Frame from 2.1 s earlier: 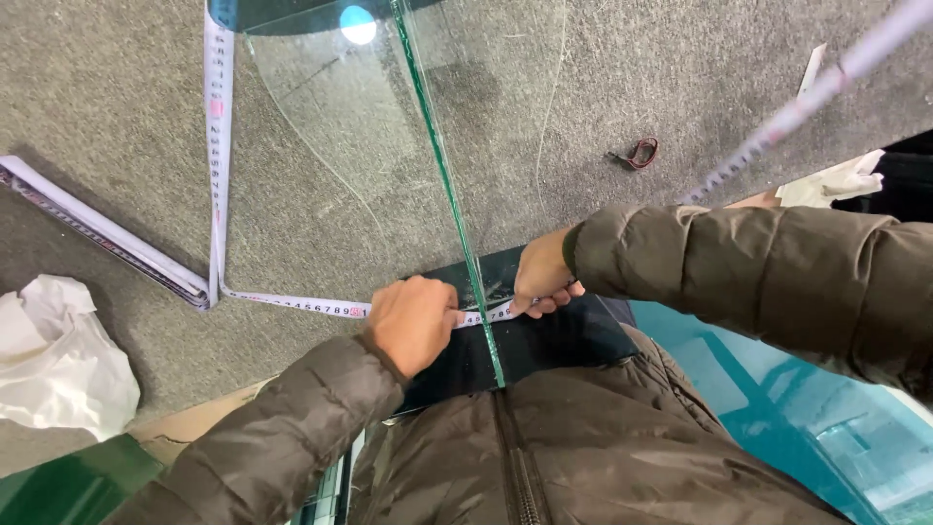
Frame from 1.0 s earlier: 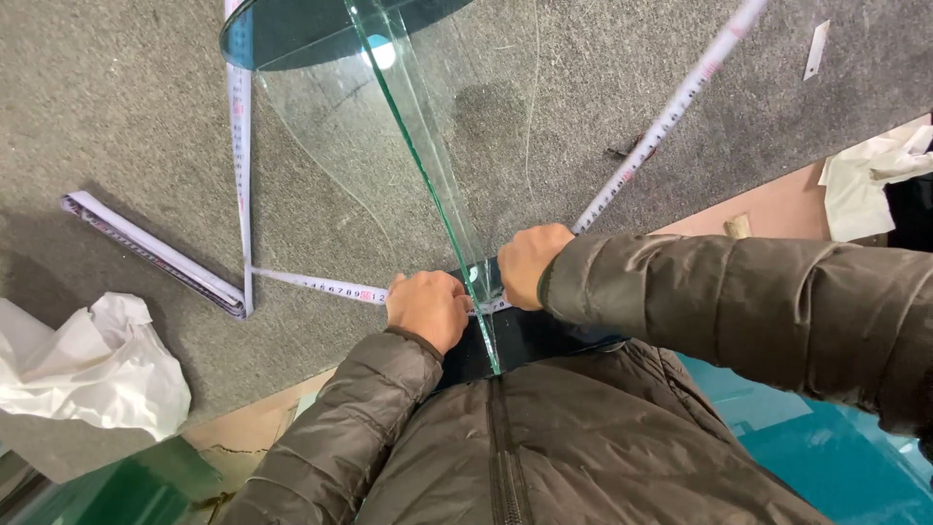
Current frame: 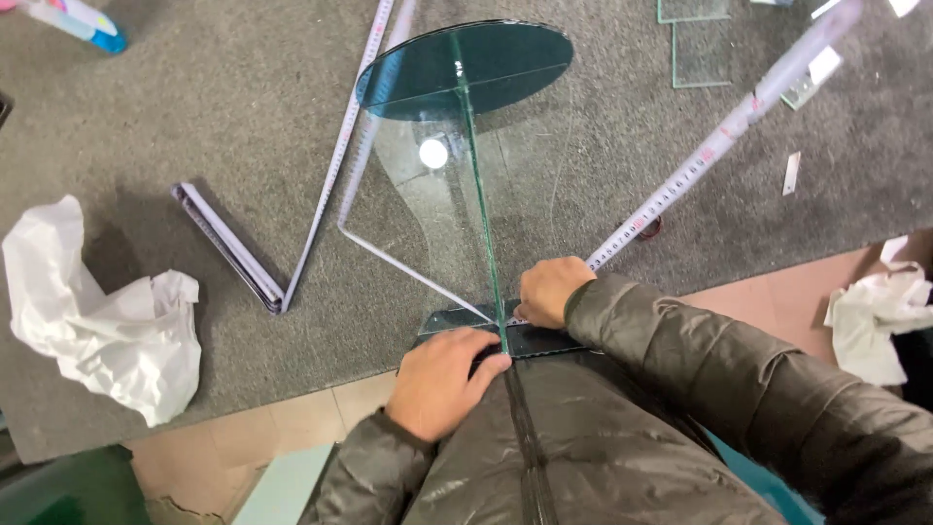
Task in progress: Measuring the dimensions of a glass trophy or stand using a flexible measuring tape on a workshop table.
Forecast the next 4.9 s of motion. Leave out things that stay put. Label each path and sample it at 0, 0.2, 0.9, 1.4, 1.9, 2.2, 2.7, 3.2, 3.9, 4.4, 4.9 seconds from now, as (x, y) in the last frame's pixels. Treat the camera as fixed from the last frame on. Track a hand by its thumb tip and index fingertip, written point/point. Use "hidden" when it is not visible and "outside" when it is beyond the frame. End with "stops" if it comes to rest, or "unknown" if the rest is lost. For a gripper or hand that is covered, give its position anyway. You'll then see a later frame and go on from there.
glass stand with dark teal oval and square plates: (478, 197) (483, 202) (479, 197) (478, 199) (486, 201) (479, 197) (475, 194) (474, 198) (473, 219) (471, 215) (470, 202)
white measuring tape: (408, 271) (411, 284) (390, 272) (378, 286) (387, 267) (393, 256) (389, 256) (387, 260) (362, 304) (363, 295) (360, 293)
left hand: (498, 348)/(491, 358) (484, 364)/(500, 341) (472, 310)/(489, 302) (477, 327)/(479, 307) (475, 312)/(480, 307) (486, 317)/(476, 317) (476, 303)/(474, 304) (485, 312)/(476, 310) (481, 320)/(462, 336) (483, 315)/(463, 335) (493, 317)/(455, 336)
right hand: (517, 307)/(543, 302) (523, 314)/(540, 316) (520, 310)/(540, 307) (518, 308)/(536, 311) (517, 313)/(546, 315) (521, 312)/(545, 319) (526, 306)/(545, 319) (517, 311)/(544, 316) (524, 326)/(545, 322) (533, 323)/(554, 326) (532, 316)/(560, 323)

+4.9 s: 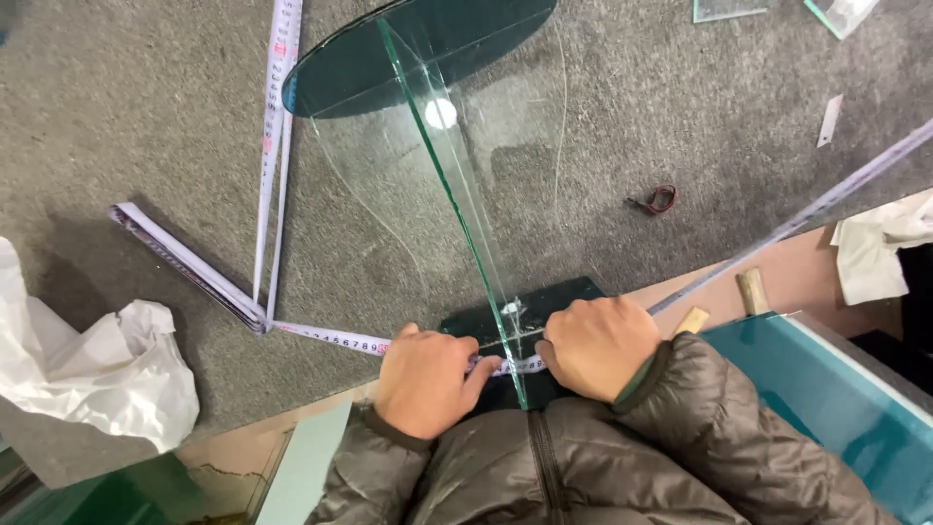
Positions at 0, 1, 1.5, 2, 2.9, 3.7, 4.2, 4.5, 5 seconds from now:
glass stand with dark teal oval and square plates: (459, 211) (477, 244) (487, 266) (492, 319) (489, 247) (502, 209) (591, 230) (618, 165) (635, 112)
white measuring tape: (347, 340) (352, 387) (337, 366) (361, 398) (439, 266) (439, 175) outside outside (924, 175)
left hand: (500, 351)/(460, 375) (516, 428)/(480, 401) (507, 417)/(496, 378) (573, 502)/(549, 495) (473, 431)/(449, 379) (447, 352)/(454, 354) (530, 287)/(519, 254) (556, 41)/(546, 114) outside/(495, 14)
right hand: (543, 338)/(574, 343) (569, 383)/(606, 409) (565, 375)/(615, 399) (577, 424)/(617, 444) (624, 392)/(621, 370) (659, 351)/(649, 322) (699, 319)/(717, 345) (768, 258)/(762, 250) (814, 217)/(808, 216)

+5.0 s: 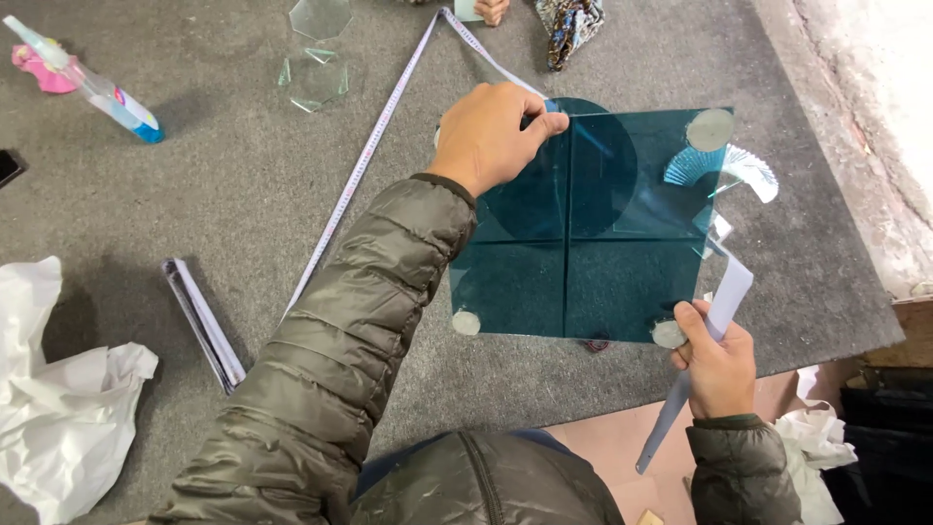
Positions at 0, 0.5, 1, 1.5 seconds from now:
white measuring tape: (729, 284) (739, 225) (731, 269) (731, 242)
left hand: (564, 119)/(519, 148) (563, 104)/(530, 142) (563, 106)/(557, 122) (564, 115)/(526, 149)
right hand: (682, 307)/(681, 311) (676, 305)/(674, 308) (679, 304)/(686, 299) (665, 308)/(655, 278)

